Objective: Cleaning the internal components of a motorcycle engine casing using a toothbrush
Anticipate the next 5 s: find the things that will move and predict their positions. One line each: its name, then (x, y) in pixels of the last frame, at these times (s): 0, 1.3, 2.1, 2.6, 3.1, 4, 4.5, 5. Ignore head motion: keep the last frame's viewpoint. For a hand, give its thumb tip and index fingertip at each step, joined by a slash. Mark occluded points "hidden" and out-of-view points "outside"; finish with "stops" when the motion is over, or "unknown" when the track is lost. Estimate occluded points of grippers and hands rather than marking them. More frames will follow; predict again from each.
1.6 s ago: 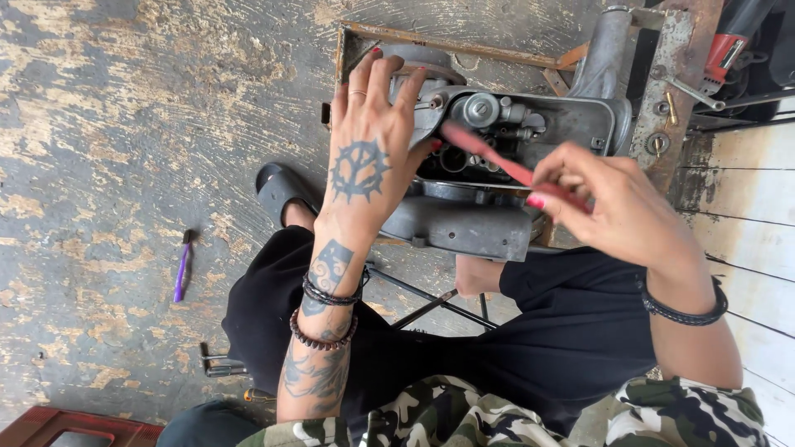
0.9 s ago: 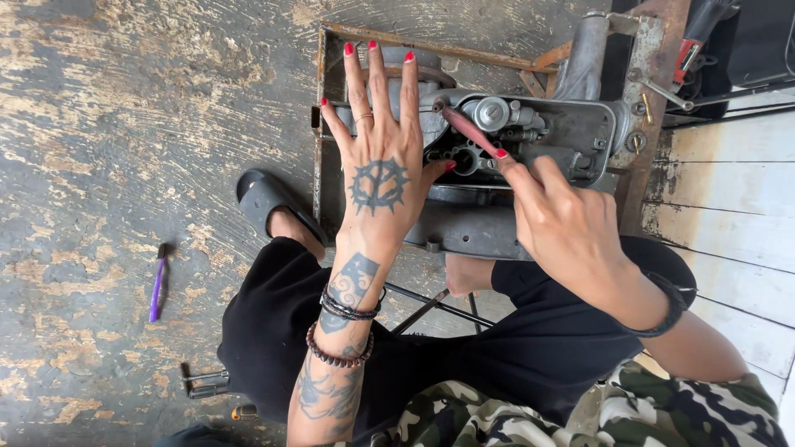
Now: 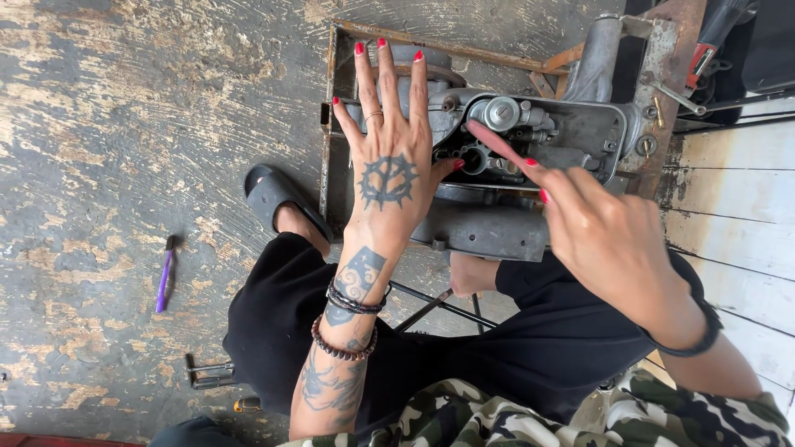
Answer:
red toothbrush: (518, 160) (666, 396) (583, 138) (544, 124) (579, 135) (566, 128) (599, 115) (599, 110)
left hand: (465, 161)/(416, 54) (464, 99)/(375, 0) (480, 146)/(433, 17) (475, 146)/(427, 29) (477, 150)/(425, 36) (471, 155)/(423, 39) stops
right hand: (553, 193)/(539, 175) (736, 221)/(700, 176) (608, 151)/(598, 142) (566, 147)/(565, 134) (589, 149)/(581, 136) (589, 147)/(585, 139) (627, 119)/(622, 115) (628, 98)/(624, 97)

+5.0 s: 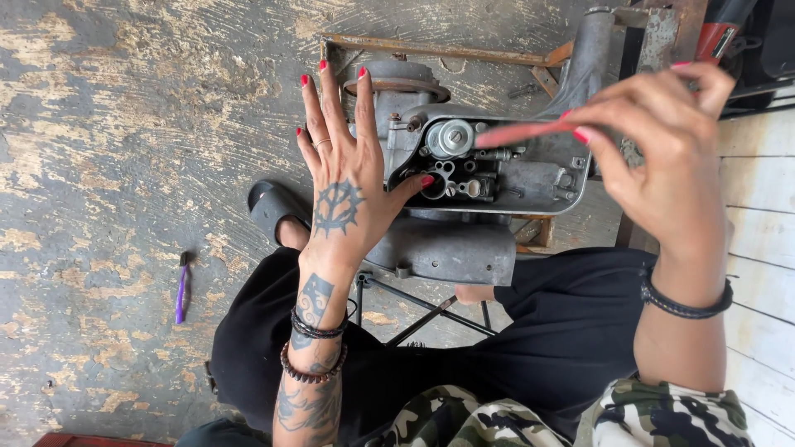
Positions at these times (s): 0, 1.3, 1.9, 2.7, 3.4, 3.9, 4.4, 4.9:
red toothbrush: (553, 127) (578, 116) (529, 178) (561, 188) (605, 164) (558, 176) (572, 178) (575, 179)
left hand: (435, 174)/(359, 72) (433, 172)/(384, 79) (446, 156)/(452, 116) (453, 150)/(458, 114) (451, 148)/(458, 114) (438, 149)/(451, 118) (445, 155)/(459, 114) (451, 150)/(464, 114)
right hand: (582, 113)/(578, 112) (603, 136)/(593, 110) (541, 201)/(547, 197) (573, 196)/(569, 186) (600, 165)/(628, 133) (549, 162)/(558, 148) (560, 166)/(566, 150) (559, 178)/(559, 163)

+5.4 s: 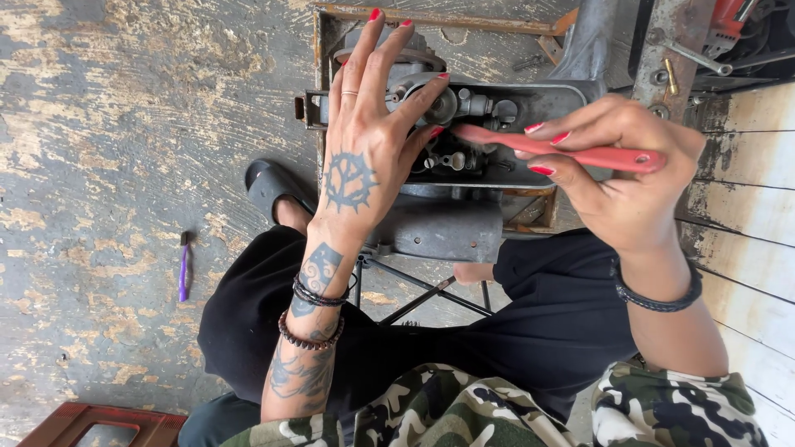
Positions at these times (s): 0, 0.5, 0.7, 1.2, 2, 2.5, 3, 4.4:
red toothbrush: (556, 149) (567, 150) (565, 148) (571, 136) (561, 138) (545, 152) (531, 167) (560, 168)
right hand: (546, 159)/(567, 142) (550, 136)/(571, 147) (550, 129)/(576, 146) (569, 110)/(583, 125) (545, 143)/(555, 136) (533, 153)/(532, 157) (525, 173)/(520, 171) (546, 158)/(572, 171)

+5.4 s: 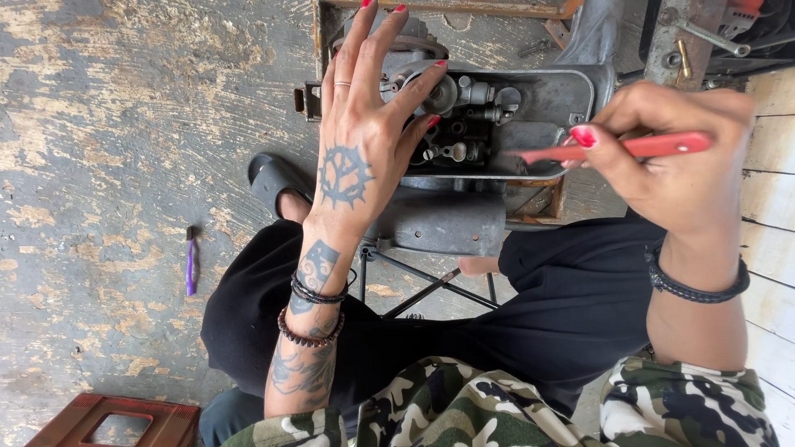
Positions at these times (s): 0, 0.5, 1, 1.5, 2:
red toothbrush: (614, 149) (599, 144) (733, 77) (604, 102) (657, 80)
right hand: (578, 123)/(602, 143) (560, 156)/(572, 148) (792, 43)/(778, 50) (638, 66)/(622, 78) (732, 24)/(694, 50)

